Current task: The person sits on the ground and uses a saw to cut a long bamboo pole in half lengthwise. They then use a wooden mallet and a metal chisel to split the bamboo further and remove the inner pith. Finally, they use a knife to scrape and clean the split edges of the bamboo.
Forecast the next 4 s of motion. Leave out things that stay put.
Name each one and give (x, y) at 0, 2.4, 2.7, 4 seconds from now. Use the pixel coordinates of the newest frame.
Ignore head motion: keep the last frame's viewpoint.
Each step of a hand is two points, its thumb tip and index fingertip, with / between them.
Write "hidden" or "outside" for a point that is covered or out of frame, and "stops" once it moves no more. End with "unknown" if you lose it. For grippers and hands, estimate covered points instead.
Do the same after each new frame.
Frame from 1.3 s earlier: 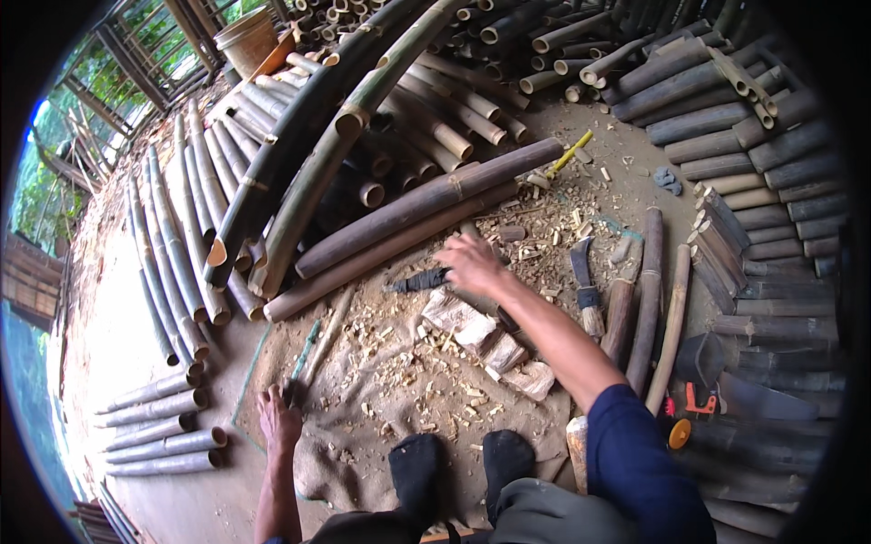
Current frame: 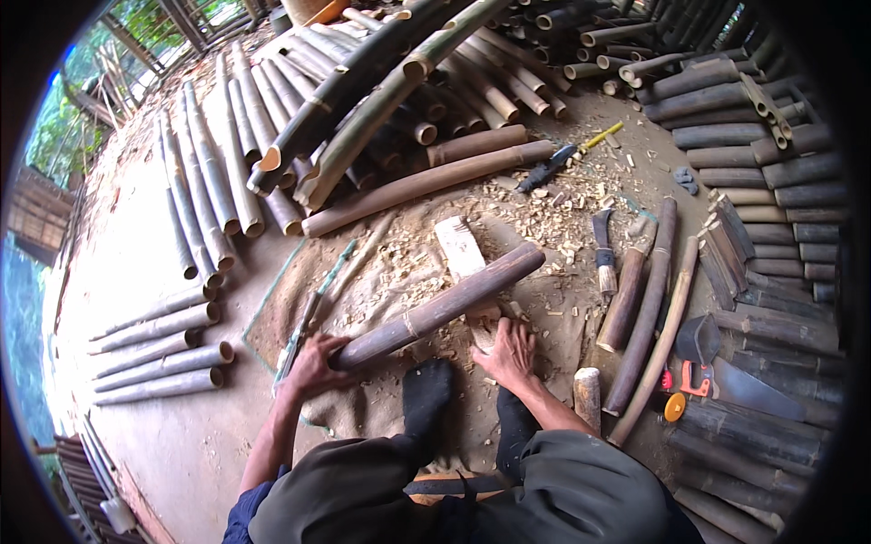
dark brown bamboo pole: (435, 313) (391, 320) (391, 320) (384, 334)
hand saw with orange handle: (738, 388) (807, 358) (696, 358) (560, 367)
pale notched wooden block: (474, 279) (453, 322) stops
left hand: (348, 369)/(338, 335) (636, 331)/(667, 232) (637, 370)/(629, 349) (504, 285)/(476, 285)
right hand: (473, 349)/(499, 324) (828, 343)/(824, 343) (734, 333)/(730, 322) (578, 437)/(578, 403)

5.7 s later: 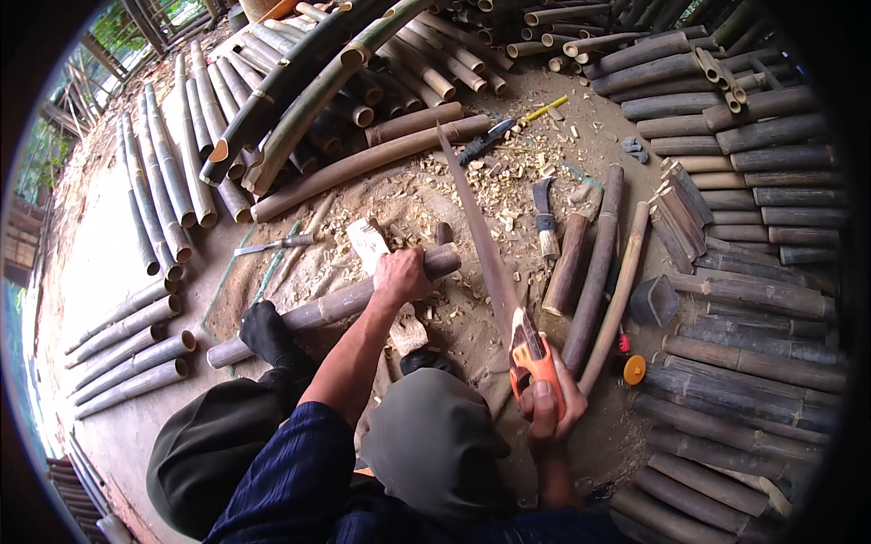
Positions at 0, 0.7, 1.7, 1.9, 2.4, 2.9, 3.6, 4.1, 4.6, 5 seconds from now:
dark brown bamboo pole: (336, 306) (334, 304) (336, 309) (335, 305) (335, 306) (327, 300) (314, 213) (322, 312) (335, 307) (329, 308)
hand saw with orange handle: (502, 288) (466, 280) (490, 360) (463, 275) (465, 273) (517, 307) (523, 296) (528, 321) (503, 331) (480, 338)
left hand: (426, 283)/(417, 266) (418, 278)/(415, 269) (418, 283)/(414, 271) (420, 276)/(415, 266) (429, 272)/(417, 261) (328, 299)/(339, 314) (300, 257)/(289, 229) (432, 295)/(417, 246) (450, 261)/(420, 259) (445, 252)/(419, 263)
right hand: (541, 385)/(539, 353) (500, 360)/(505, 336) (516, 397)/(517, 373) (491, 335)/(495, 310) (497, 340)/(504, 304) (579, 394)/(569, 377) (607, 372)/(592, 364) (588, 389)/(576, 374) (540, 413)/(540, 383) (514, 421)/(516, 393)

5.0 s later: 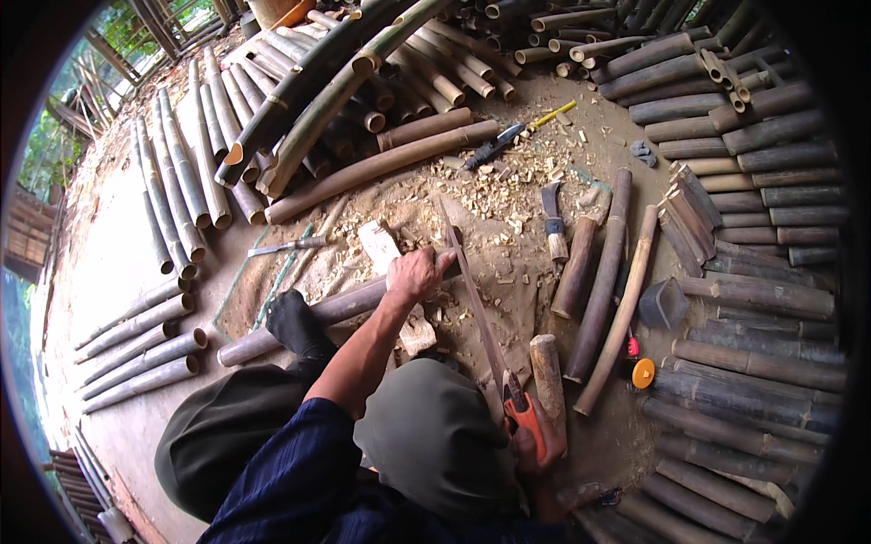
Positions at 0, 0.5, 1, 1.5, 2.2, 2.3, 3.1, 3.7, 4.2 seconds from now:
dark brown bamboo pole: (340, 307) (345, 304) (343, 306) (341, 307) (346, 304) (344, 303) (345, 298) (359, 303) (389, 158)
hand saw with orange handle: (489, 337) (490, 340) (471, 284) (472, 289) (479, 292) (465, 263) (539, 371) (497, 307) (497, 307)
left hand: (455, 254)/(429, 265) (452, 275)/(430, 268) (432, 279)/(428, 269) (424, 277)/(423, 270) (430, 270)/(429, 264) (429, 269)/(427, 262) (427, 230)/(411, 172) (273, 364)/(270, 317) (322, 248)/(311, 228)
right hand: (521, 420)/(524, 393) (510, 415)/(514, 386) (492, 343)/(492, 323) (503, 365)/(506, 343) (499, 353)/(503, 332) (487, 323)/(492, 301) (533, 409)/(554, 379) (497, 398)/(509, 380) (467, 341)/(468, 324)

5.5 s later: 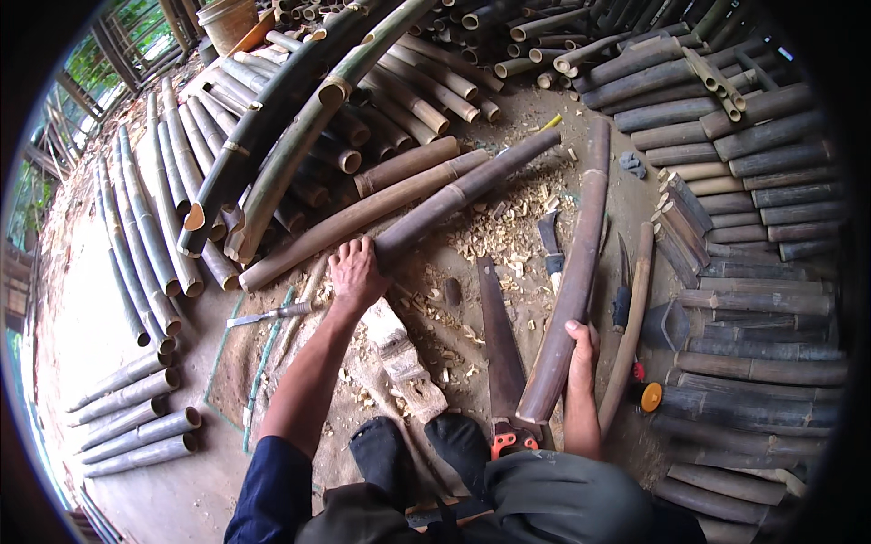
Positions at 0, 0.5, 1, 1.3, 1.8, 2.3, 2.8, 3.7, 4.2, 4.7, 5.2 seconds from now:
dark brown bamboo pole: (456, 194) (445, 161) (434, 137) stops
dark brown bamboo pole: (578, 272) (544, 264) (377, 306) (350, 376) (343, 392) (349, 390) (349, 390) (343, 379) (337, 385) (347, 387) (342, 391)
hand saw with orange handle: (502, 356) (502, 356) (502, 356) (502, 356) (502, 356) (502, 356) (505, 359) (549, 385) (544, 376) (529, 397) (510, 402)
pale notched wooden block: (400, 356) (400, 356) (400, 349) (403, 342) (413, 351) (412, 348) (409, 352) (399, 336) (403, 357) stops
left hand: (387, 278)/(368, 239) (378, 211)/(362, 173) (351, 359)/(339, 327) (324, 406)/(318, 380) (322, 421)/(311, 390) (331, 409)/(313, 384) (334, 413)/(321, 389) (440, 395)/(458, 376) (443, 351)/(427, 328) (459, 349)/(430, 333) (456, 322)/(424, 333)
right hand: (570, 324)/(562, 313) (538, 349)/(532, 321) (437, 400)/(455, 360) (432, 404)/(447, 369) (463, 275)/(458, 265) (448, 418)/(470, 385) (489, 426)/(501, 408) (594, 450)/(593, 443) (579, 466)/(577, 466) (575, 479)/(574, 453) (560, 482)/(563, 449)

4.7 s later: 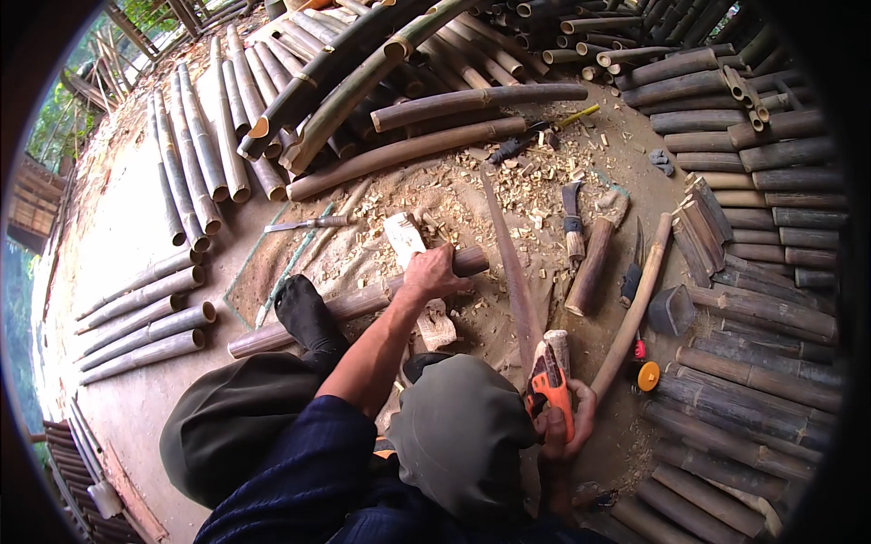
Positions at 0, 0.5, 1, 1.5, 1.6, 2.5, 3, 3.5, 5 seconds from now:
dark brown bamboo pole: (361, 302) (355, 304) (355, 305) (359, 301) (356, 301) (358, 302) (357, 302) (359, 300) (233, 135)
hand saw with orange handle: (527, 324) (517, 326) (513, 330) (504, 319) (499, 291) (494, 291) (507, 335) (510, 351) (526, 305)
left hand: (471, 281)/(447, 264) (471, 252)/(442, 264) (474, 262)/(444, 264) (448, 279)/(445, 265) (445, 276)/(444, 267) (443, 281)/(442, 272) (445, 287)/(441, 269) (444, 276)/(442, 267) (249, 154)/(241, 142)
right hand: (560, 407)/(563, 388) (545, 413)/(553, 384) (539, 408)/(538, 380) (527, 398)/(535, 370) (518, 353)/(528, 329) (519, 365)/(528, 340) (534, 416)/(540, 387) (546, 446)/(552, 417) (605, 401)/(599, 387)

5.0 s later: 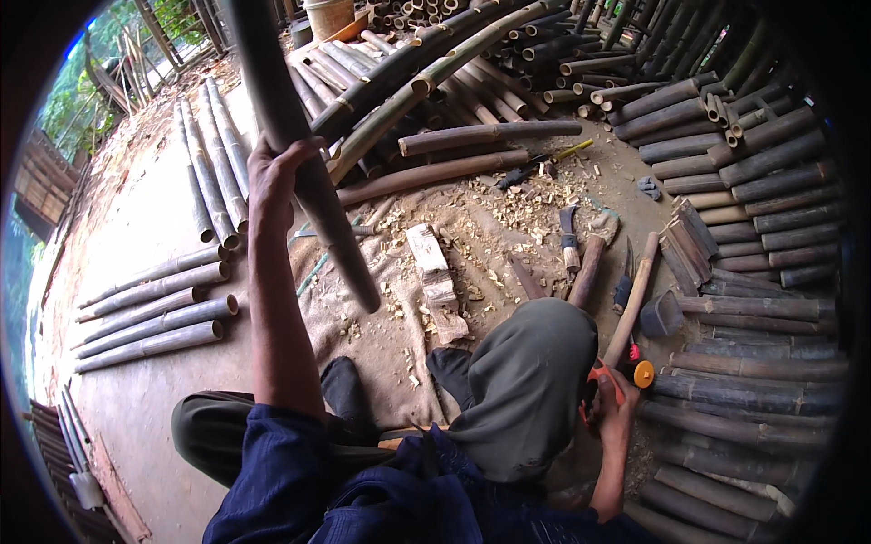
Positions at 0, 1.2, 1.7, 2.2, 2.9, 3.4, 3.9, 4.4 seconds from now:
dark brown bamboo pole: (288, 136) (375, 303) stops
hand saw with orange handle: (531, 286) (557, 341) (525, 315) (505, 285) (515, 320) (513, 313) (499, 265) (501, 286)
left hand: (315, 148)/(304, 139) (463, 285)/(459, 268) (484, 267)/(458, 269) (483, 262)/(459, 271) (460, 287)/(456, 279) (457, 281)/(455, 278) stops
right hand: (604, 375)/(597, 367) (602, 388)/(592, 375) (554, 384)/(557, 363) (526, 340)/(530, 320) (541, 392)/(546, 368) (532, 359)/(532, 340) (515, 317)/(518, 301) (513, 331)/(517, 312)

